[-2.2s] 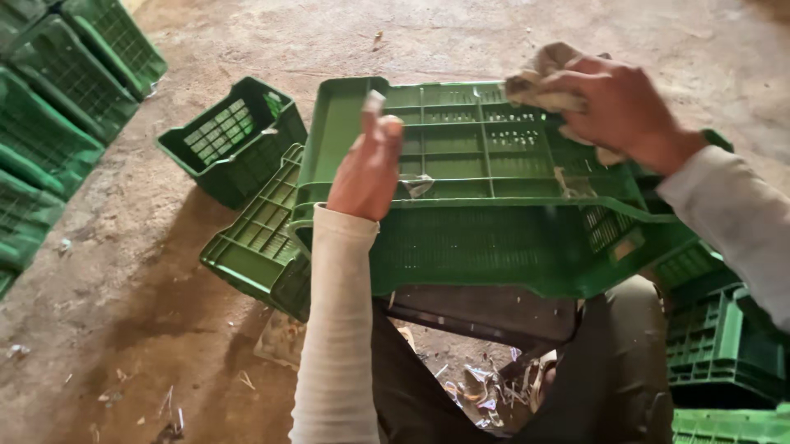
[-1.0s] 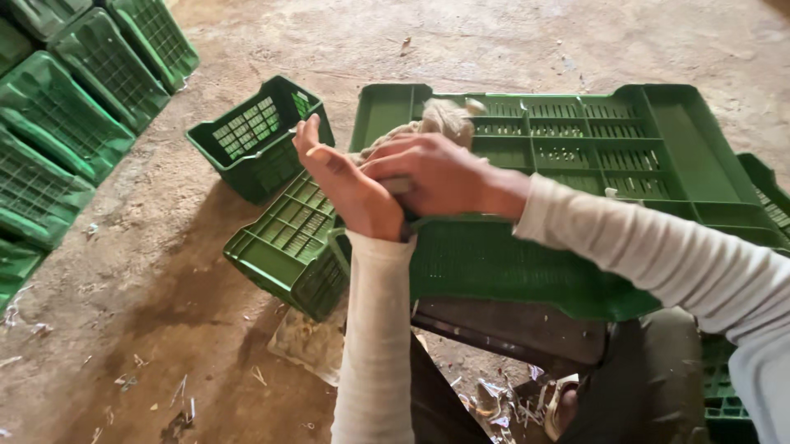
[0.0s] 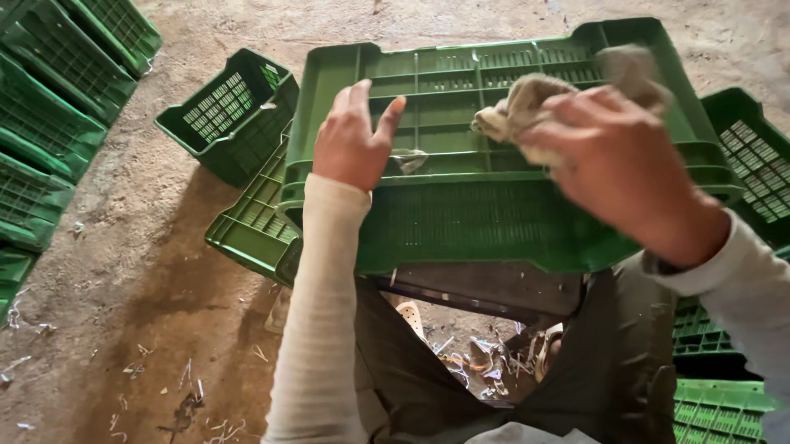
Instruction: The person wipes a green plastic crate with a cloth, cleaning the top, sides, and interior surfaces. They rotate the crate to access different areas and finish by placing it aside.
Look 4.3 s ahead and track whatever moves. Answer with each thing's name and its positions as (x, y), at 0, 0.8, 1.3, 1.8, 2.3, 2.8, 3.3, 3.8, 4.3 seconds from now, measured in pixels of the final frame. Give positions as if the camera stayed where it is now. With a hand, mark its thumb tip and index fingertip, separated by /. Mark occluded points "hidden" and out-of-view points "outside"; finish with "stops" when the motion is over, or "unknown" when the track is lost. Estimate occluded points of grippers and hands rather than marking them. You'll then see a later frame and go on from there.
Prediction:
green plastic crate: (494, 154) (482, 153) (471, 144) (479, 146) (472, 150) (488, 145) (485, 152) stops
beige cloth rag: (543, 109) (582, 89) (636, 90) (621, 86) (661, 151) (594, 151) (532, 164) (570, 161) (406, 166)
left hand: (399, 102)/(366, 84) (447, 110)/(430, 77) (449, 111)/(426, 77) (441, 109)/(425, 81) (443, 110)/(423, 83) (431, 102)/(427, 81) (414, 85)/(405, 57) (292, 99)/(290, 99) (274, 106)/(287, 110)
right hand: (542, 153)/(531, 136) (572, 123)/(570, 102) (625, 115)/(614, 94) (619, 121)/(615, 86) (543, 149)/(525, 139) (587, 169)/(573, 132) (447, 186)/(423, 159) (554, 172)/(542, 154) (383, 208)/(350, 177)

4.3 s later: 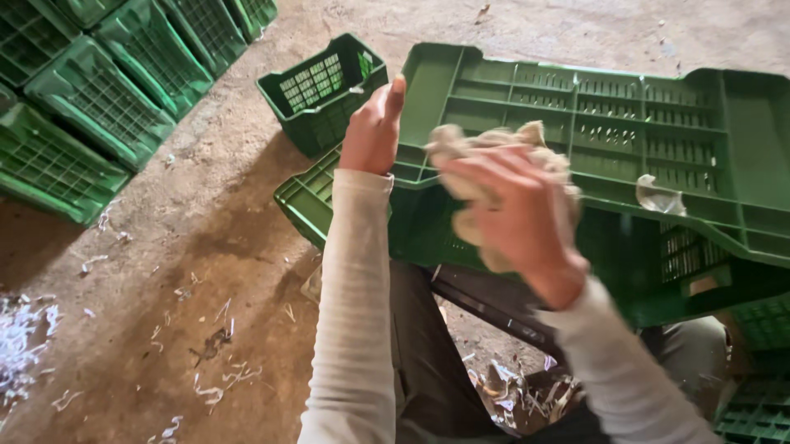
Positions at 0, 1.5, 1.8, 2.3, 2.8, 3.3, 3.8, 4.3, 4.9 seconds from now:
green plastic crate: (586, 179) (583, 190) (570, 183) (583, 179) (567, 173) (587, 172) (594, 176) (574, 171) (582, 165)
beige cloth rag: (506, 166) outside (734, 389) (743, 330) (767, 292) outside outside (784, 167) (776, 134)
left hand: (397, 84)/(401, 91) (416, 101)/(399, 103) (314, 148)/(353, 137) (349, 158)/(385, 157) (375, 62)/(385, 51) (380, 130)/(400, 120) (442, 133)/(418, 111) (605, 154)/(609, 100) (584, 142)/(604, 97)
right hand: (470, 201)/(451, 163) outside (763, 352)/outside (714, 273)/(741, 250) outside/(772, 194) (780, 198)/(768, 180) outside (766, 201)/outside (783, 151)/outside

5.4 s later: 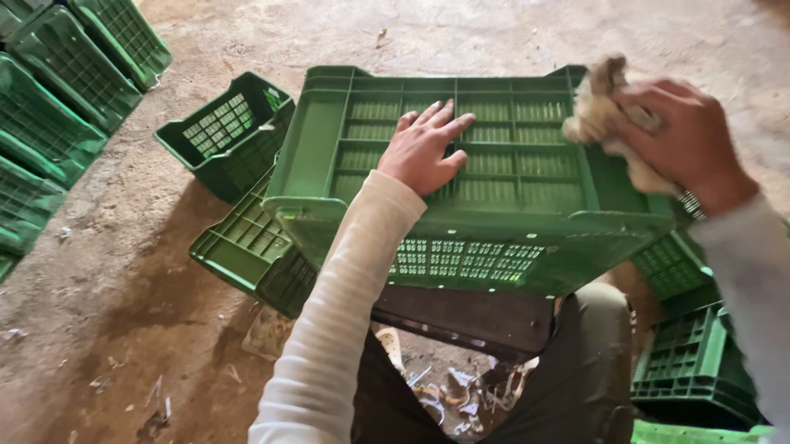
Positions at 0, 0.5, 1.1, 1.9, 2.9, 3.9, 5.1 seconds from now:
beige cloth rag: (607, 121) (593, 108) (553, 129) (580, 176) (508, 139) (502, 130) (528, 115)
left hand: (461, 158)/(469, 114) (459, 139)/(457, 111) (478, 153)/(444, 110) (463, 136)/(445, 118) (462, 159)/(448, 115) (456, 160)/(442, 114) (441, 131)/(444, 117)
right hand: (615, 128)/(625, 107) (585, 120)/(594, 95) (560, 128)/(559, 111) (538, 200)/(540, 189) (494, 145)/(497, 133) (473, 89)/(469, 76) (476, 82)/(475, 68)

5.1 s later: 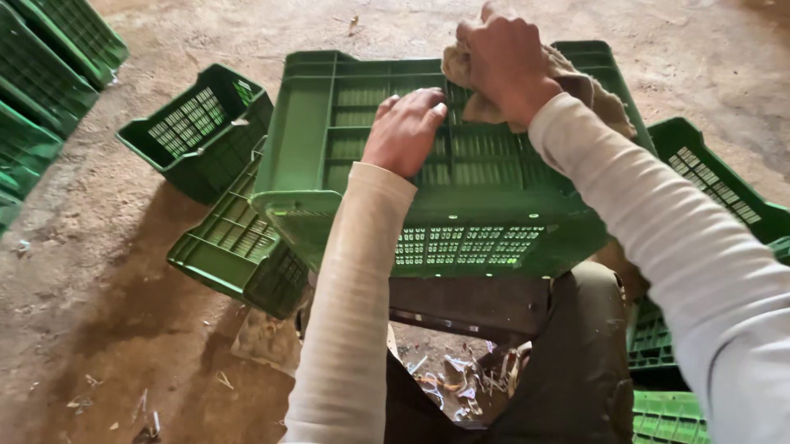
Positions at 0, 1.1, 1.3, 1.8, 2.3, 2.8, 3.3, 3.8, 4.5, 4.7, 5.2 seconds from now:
green plastic crate: (451, 163) (463, 166) (463, 161) (460, 162) (471, 159) (472, 157) (461, 167) (472, 164) (475, 161) (475, 162) (456, 158)
beige cloth rag: (525, 89) (510, 89) (519, 88) (529, 226) (480, 85) (477, 112) (454, 128) (445, 76) (438, 124) (425, 106) (389, 83)
left hand: (440, 110)/(440, 96) (425, 81)/(425, 67) (424, 75)/(430, 73) (413, 66)/(418, 71) (370, 56)/(364, 44) (364, 58)/(353, 53) (364, 36)/(348, 55) (291, 89)/(284, 95) (279, 83)/(280, 87) (264, 85)/(273, 86) (179, 156)/(196, 99)
right hand: (470, 58)/(468, 43) (450, 46)/(448, 35) (447, 47)/(447, 35) (471, 257)/(455, 240) (407, 47)/(411, 31) (424, 168)/(425, 153) (422, 110)/(417, 88) (351, 81)/(342, 54) (405, 154)/(392, 135) (339, 102)/(320, 81) (291, 141)/(274, 129)

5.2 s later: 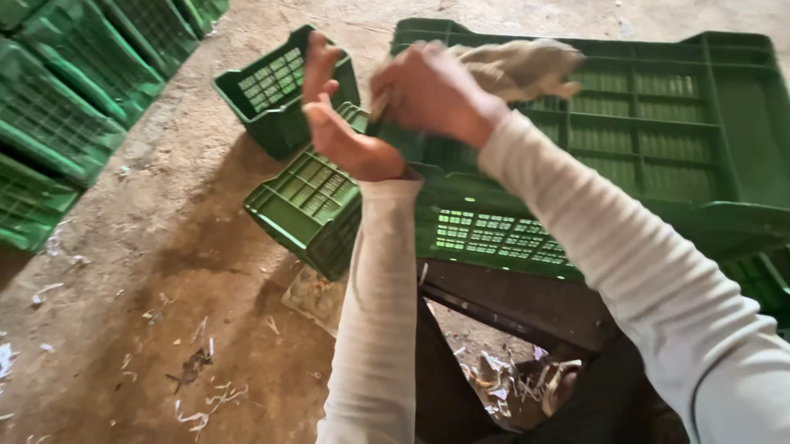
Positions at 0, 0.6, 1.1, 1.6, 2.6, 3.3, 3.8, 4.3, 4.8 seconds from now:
green plastic crate: (580, 158) (590, 164) (585, 165) (582, 168) (565, 167) (583, 171) (570, 170) (568, 174) (579, 173)
beige cloth rag: (506, 69) (504, 84) (660, 167) (453, 252) (560, 195) (579, 282) (605, 297) (444, 271) (759, 312)
left hand: (306, 114)/(326, 60) (326, 80)/(343, 55) (423, 67)/(398, 79) (404, 70)/(392, 78) (415, 73)/(397, 82) (436, 73)/(410, 87) (437, 78)/(406, 92) (428, 82)/(399, 96) (440, 84)/(407, 95)
right hand: (392, 115)/(378, 101) (409, 107)/(399, 97) (647, 199)/(648, 181) (401, 250)/(400, 235) (540, 224)/(569, 214) (568, 307)/(561, 296) (574, 286)/(635, 280) (425, 291)/(421, 273) (722, 294)/(735, 271)

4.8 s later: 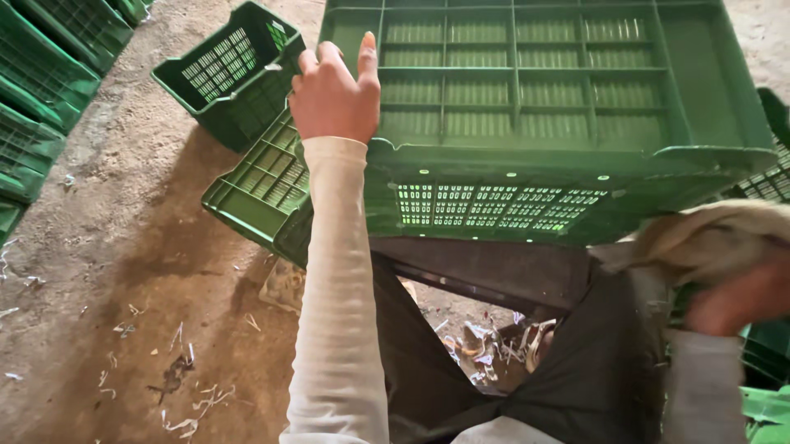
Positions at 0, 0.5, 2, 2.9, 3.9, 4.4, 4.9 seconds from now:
green plastic crate: (525, 123) (520, 114) (523, 116) (526, 111) (496, 108) (507, 110) (531, 114)
beige cloth rag: (704, 241) (727, 157) (513, 83) (563, 42) (670, 81) outside (420, 28)
left hand: (368, 42)/(338, 59) (369, 39)/(333, 63) (321, 22)/(320, 38) (343, 26)/(327, 46) (389, 76)/(355, 45) (384, 61)/(348, 39) (316, 32)/(277, 7)
right hand: (670, 228)/(679, 203) (658, 104)/(647, 78) (471, 144)/(450, 136) (446, 12)/outside (679, 69)/(689, 24) outside (367, 87)/(328, 45)

